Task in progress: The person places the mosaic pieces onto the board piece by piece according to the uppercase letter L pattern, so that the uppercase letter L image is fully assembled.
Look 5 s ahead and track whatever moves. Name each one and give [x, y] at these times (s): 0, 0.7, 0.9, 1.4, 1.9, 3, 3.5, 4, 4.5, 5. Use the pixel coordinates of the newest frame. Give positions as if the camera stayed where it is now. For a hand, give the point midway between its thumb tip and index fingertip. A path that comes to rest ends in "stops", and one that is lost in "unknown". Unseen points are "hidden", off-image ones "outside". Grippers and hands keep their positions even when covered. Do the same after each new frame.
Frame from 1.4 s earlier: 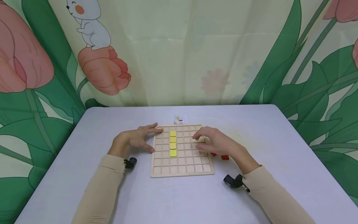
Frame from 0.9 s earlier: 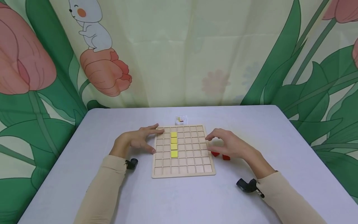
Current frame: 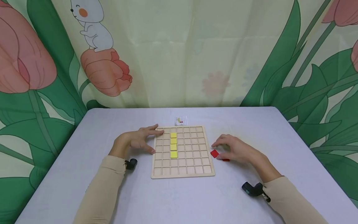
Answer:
red square mosaic tile: [214, 153] [215, 153] [215, 152] [210, 148] [201, 145] [184, 151] [181, 153] stops
right hand: [217, 154] [218, 156] [218, 155] [213, 151] [204, 148] [185, 153] [184, 155] [184, 155] [189, 154] [203, 152]

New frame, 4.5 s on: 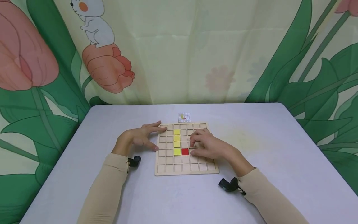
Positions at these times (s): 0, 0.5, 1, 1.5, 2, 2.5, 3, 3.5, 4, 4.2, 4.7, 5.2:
red square mosaic tile: [230, 156] [230, 156] [230, 156] [230, 156] [230, 156] [230, 155] [229, 154] [221, 150] [210, 148] [206, 147] [198, 149] [193, 151]
right hand: [193, 152] [207, 150] [217, 150] [225, 152] [229, 154] [231, 158] [231, 157] [223, 152] [212, 151] [207, 151] [199, 152] [195, 153]

